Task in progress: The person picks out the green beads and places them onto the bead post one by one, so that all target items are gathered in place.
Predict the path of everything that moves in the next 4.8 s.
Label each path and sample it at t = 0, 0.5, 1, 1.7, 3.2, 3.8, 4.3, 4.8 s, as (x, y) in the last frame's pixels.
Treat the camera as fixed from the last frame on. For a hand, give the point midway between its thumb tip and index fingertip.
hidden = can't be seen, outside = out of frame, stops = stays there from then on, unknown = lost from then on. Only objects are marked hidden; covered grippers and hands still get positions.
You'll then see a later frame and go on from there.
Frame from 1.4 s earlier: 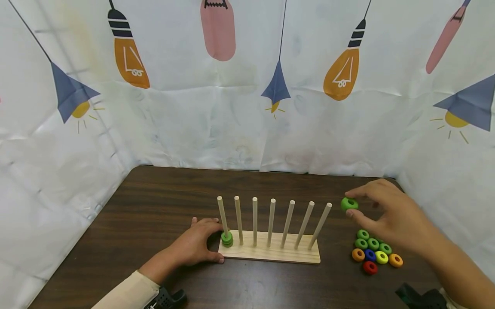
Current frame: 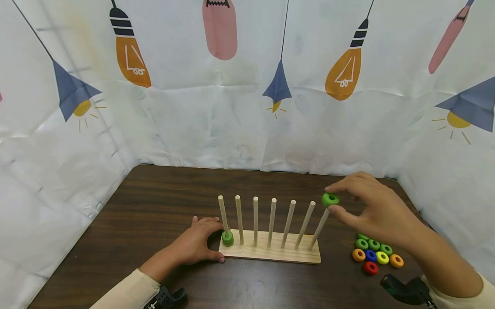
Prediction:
green wooden bead: (330, 199) (320, 201) (311, 200) (301, 197) (278, 196) (268, 195) (260, 194) (251, 193)
right hand: (323, 205) (313, 205) (305, 203) (294, 200) (270, 199) (260, 197) (251, 196) (242, 194)

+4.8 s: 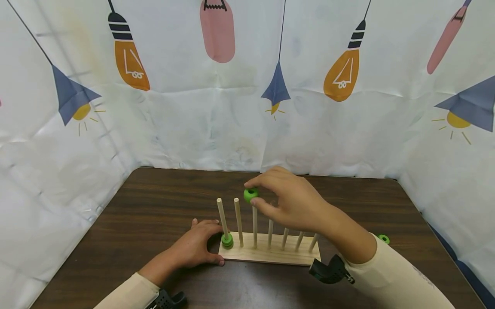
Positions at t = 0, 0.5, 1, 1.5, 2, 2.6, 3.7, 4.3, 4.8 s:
green wooden bead: (251, 195) (242, 194) (230, 194) (220, 196) (219, 198) (226, 235) stops
right hand: (241, 197) (232, 196) (220, 197) (210, 198) (208, 200) (268, 182) (345, 220) (354, 239) (356, 243)

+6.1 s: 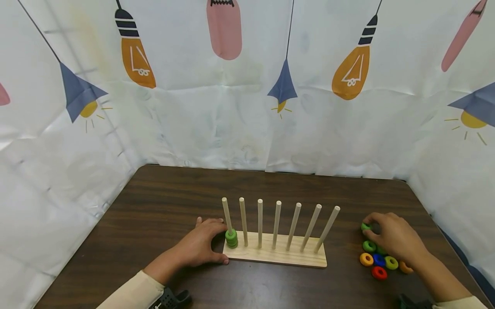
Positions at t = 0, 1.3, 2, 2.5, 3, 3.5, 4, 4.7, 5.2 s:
green wooden bead: (366, 227) (365, 202) (357, 201) (351, 204) (344, 203) (338, 204) (331, 204) (316, 202) (305, 201)
right hand: (359, 233) (360, 210) (351, 207) (344, 210) (337, 210) (328, 209) (322, 209) (305, 205) (297, 206)

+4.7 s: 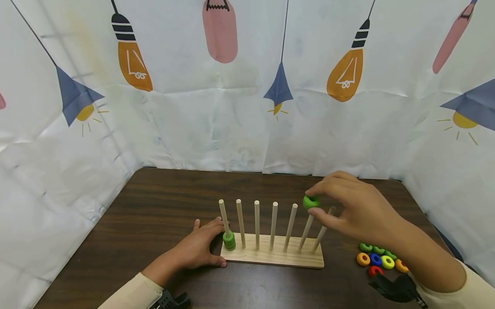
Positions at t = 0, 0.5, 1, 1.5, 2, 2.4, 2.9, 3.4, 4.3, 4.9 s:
green wooden bead: (311, 203) (302, 201) (293, 201) (285, 202) (278, 201) (270, 200) (262, 198) (253, 197) (231, 197) (220, 199)
right hand: (301, 206) (293, 206) (285, 206) (277, 207) (269, 206) (261, 204) (253, 202) (241, 203) (220, 202) (211, 202)

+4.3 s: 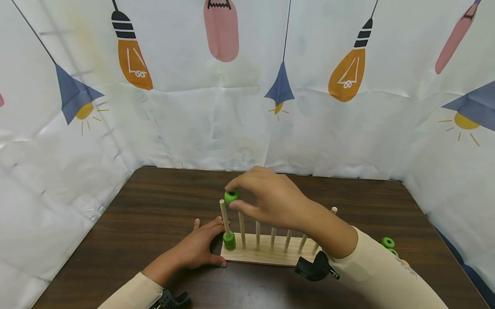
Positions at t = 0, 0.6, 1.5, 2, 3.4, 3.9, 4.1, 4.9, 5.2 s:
green wooden bead: (231, 197) (221, 199) (228, 232) stops
green wooden bead: (366, 247) (366, 247) (366, 247) (366, 247) (366, 247) (364, 244) (364, 243) (361, 238) (361, 233)
right hand: (221, 202) (211, 203) (287, 191) (326, 194) (356, 250) (359, 254) (359, 252) (356, 245) (355, 242)

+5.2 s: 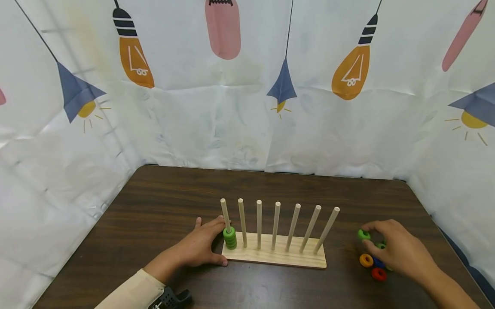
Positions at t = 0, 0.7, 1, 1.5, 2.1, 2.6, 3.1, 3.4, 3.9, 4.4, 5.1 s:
green wooden bead: (364, 234) (360, 223) (360, 219) (360, 213) (359, 208) (351, 206) (342, 205) (335, 204) (327, 205) (318, 205) (305, 205)
right hand: (358, 243) (356, 230) (356, 227) (353, 218) (353, 211) (346, 209) (336, 209) (330, 208) (321, 208) (311, 208) (299, 207)

